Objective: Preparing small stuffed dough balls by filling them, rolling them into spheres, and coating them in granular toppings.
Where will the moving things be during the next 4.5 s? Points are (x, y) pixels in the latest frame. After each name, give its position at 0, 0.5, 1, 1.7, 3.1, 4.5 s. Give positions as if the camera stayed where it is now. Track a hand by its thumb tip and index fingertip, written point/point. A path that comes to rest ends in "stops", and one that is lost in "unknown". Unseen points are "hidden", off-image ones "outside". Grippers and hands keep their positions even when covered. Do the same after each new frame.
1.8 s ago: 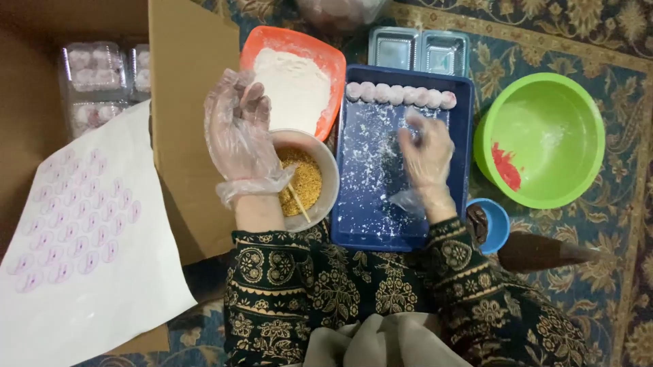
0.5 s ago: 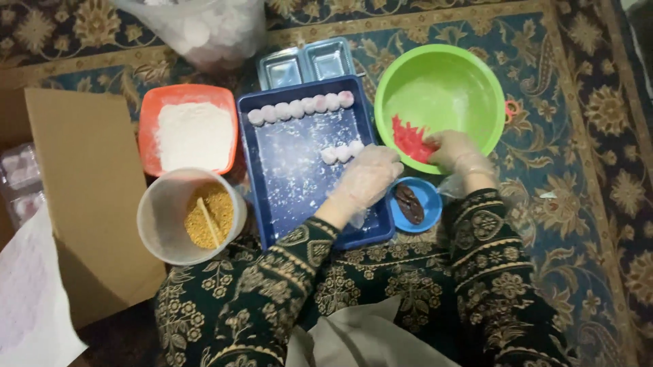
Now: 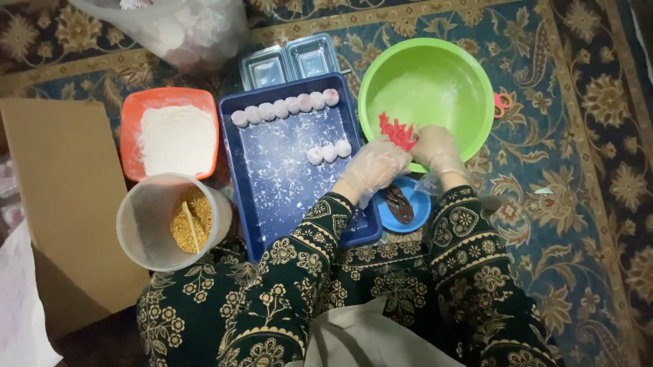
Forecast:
red dough piece (stuffed ball): hidden (443, 117) (411, 121) (379, 108) (305, 203) (293, 207)
left hand: (404, 164)/(400, 165) (407, 173)/(401, 159) (425, 130)/(418, 121) (372, 99)/(373, 99) (274, 202)/(309, 186) (293, 203)/(296, 197)
right hand: (410, 151)/(408, 148) (406, 132)/(435, 119) (426, 127)/(455, 89) (417, 129)/(408, 140) (321, 199)/(320, 181) (301, 200)/(308, 192)

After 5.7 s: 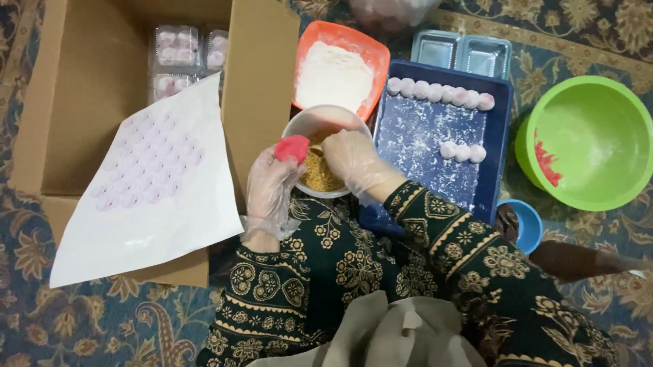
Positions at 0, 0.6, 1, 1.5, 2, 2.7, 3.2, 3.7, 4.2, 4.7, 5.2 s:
red dough piece (stuffed ball): (292, 149) (286, 146) (319, 146) (329, 151) (334, 147) (340, 147) (343, 149) (342, 154) (332, 149) stops
small wooden spoon: (318, 149) (332, 166) (337, 152) hidden hidden hidden (298, 160) hidden hidden hidden hidden
left hand: (299, 161)/(284, 143) (297, 159)/(281, 140) (326, 169)/(318, 140) (331, 169)/(328, 136) (334, 166)/(331, 131) (335, 150)/(333, 126) (337, 140)/(345, 130) (331, 147)/(329, 145) (329, 145)/(315, 133) (329, 140)/(329, 140) (332, 144)/(322, 142)
right hand: (335, 151)/(336, 155) (349, 170)/(337, 167) (364, 173)/(355, 161) (331, 173)/(342, 134) (325, 156)/(338, 135) (329, 161)/(334, 132) (336, 160)/(333, 112) (345, 137)/(342, 108) (322, 155)/(321, 137) (336, 139)/(340, 123) (325, 161)/(331, 135)

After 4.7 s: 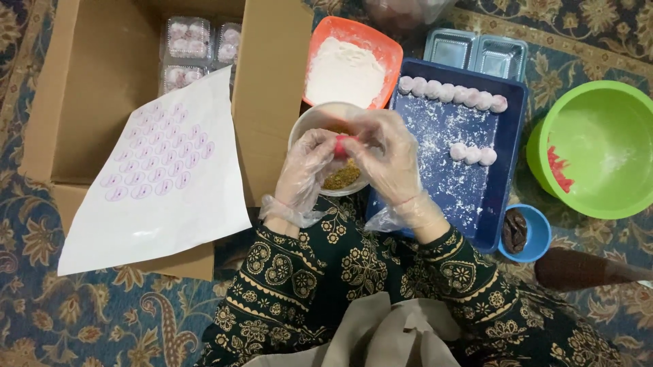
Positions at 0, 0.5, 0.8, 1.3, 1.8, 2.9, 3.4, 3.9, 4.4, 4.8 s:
red dough piece (stuffed ball): (342, 146) (340, 144) (342, 147) (343, 149) (340, 147) (339, 46) (347, 66) (353, 82) hidden hidden
left hand: (338, 138)/(338, 138) (341, 142)/(330, 140) (332, 130)/(342, 132) (340, 143)/(346, 136) (351, 152)/(343, 127) (301, 26)/(298, 21) (293, 31)/(293, 21) stops
right hand: (345, 138)/(350, 122) (334, 159)/(341, 133) (346, 141)/(346, 133) (343, 142)/(345, 139) (360, 153)/(367, 123) (375, 86)/(371, 82) (336, 76)/(330, 82) (370, 97)/(361, 101) (344, 62)/(347, 61) (348, 86)/(348, 88)

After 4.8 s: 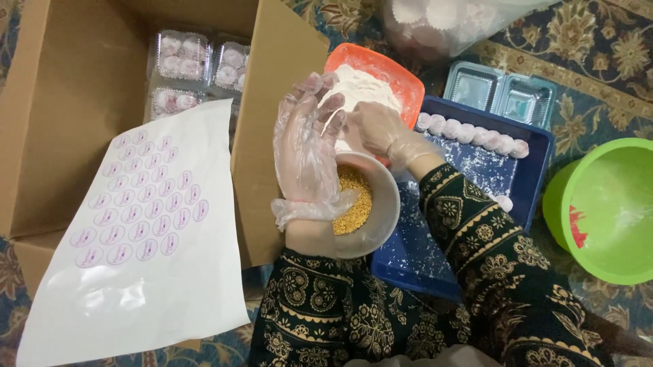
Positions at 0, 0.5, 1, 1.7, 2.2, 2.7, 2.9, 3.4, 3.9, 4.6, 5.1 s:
left hand: (314, 101)/(314, 80) (314, 98)/(314, 81) (315, 102)/(321, 83) (308, 103)/(316, 85) (307, 101)/(312, 84) (292, 106)/(259, 80) (300, 105)/(270, 78) (312, 101)/(303, 75) (418, 120)/(411, 103) (581, 276)/(586, 270) (576, 266)/(569, 251)
right hand: (359, 127)/(358, 127) (347, 136)/(352, 130) (458, 197)/(475, 187) (382, 114)/(385, 111) (364, 113)/(363, 115) (359, 112)/(357, 109) (359, 114)/(357, 109) (400, 143)/(402, 139) (645, 248)/(647, 238) (575, 257)/(587, 239) (581, 255)/(582, 251)

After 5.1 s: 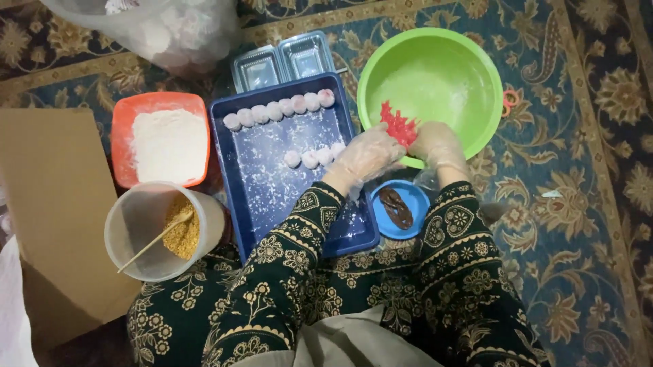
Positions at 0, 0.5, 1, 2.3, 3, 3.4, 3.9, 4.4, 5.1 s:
red dough piece: hidden hidden (416, 129) (333, 209) (294, 214) (290, 199) (306, 204) (295, 202) (288, 190)
left hand: (407, 168)/(395, 158) (407, 175)/(396, 159) (407, 174)/(396, 159) (341, 216)/(343, 207) (310, 222)/(310, 204) (296, 197)/(299, 190) (305, 206)/(311, 194) (303, 200)/(304, 192) (292, 188)/(294, 182)
right hand: (406, 156)/(415, 151) (419, 143)/(414, 147) (399, 152)/(406, 144) (328, 213)/(353, 168) (304, 222)/(301, 222) (303, 209)/(314, 181) (311, 195)/(317, 182) (291, 207)/(294, 196) (290, 202)/(299, 190)

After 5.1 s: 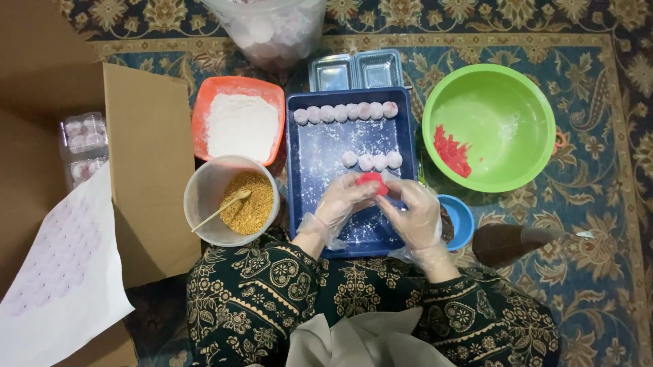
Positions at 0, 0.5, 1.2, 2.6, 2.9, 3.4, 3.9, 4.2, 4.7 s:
red dough piece: (372, 183) (363, 179) (337, 159) (367, 176) (358, 172) (370, 183) (372, 170) (366, 175) (364, 179)
left hand: (381, 181)/(376, 178) (364, 170)/(361, 169) (320, 150)/(328, 153) (360, 160)/(368, 167) (369, 167)/(368, 163) (375, 184)/(376, 170) (369, 168)/(373, 157) (371, 176)/(368, 170) (368, 171)/(367, 170)
right hand: (372, 195)/(384, 185) (377, 195)/(382, 193) (482, 150)/(496, 128) (365, 185)/(374, 165) (357, 189)/(380, 156) (373, 171)/(380, 168) (361, 176)/(373, 164) (363, 181)/(369, 167) (363, 177)/(370, 172)

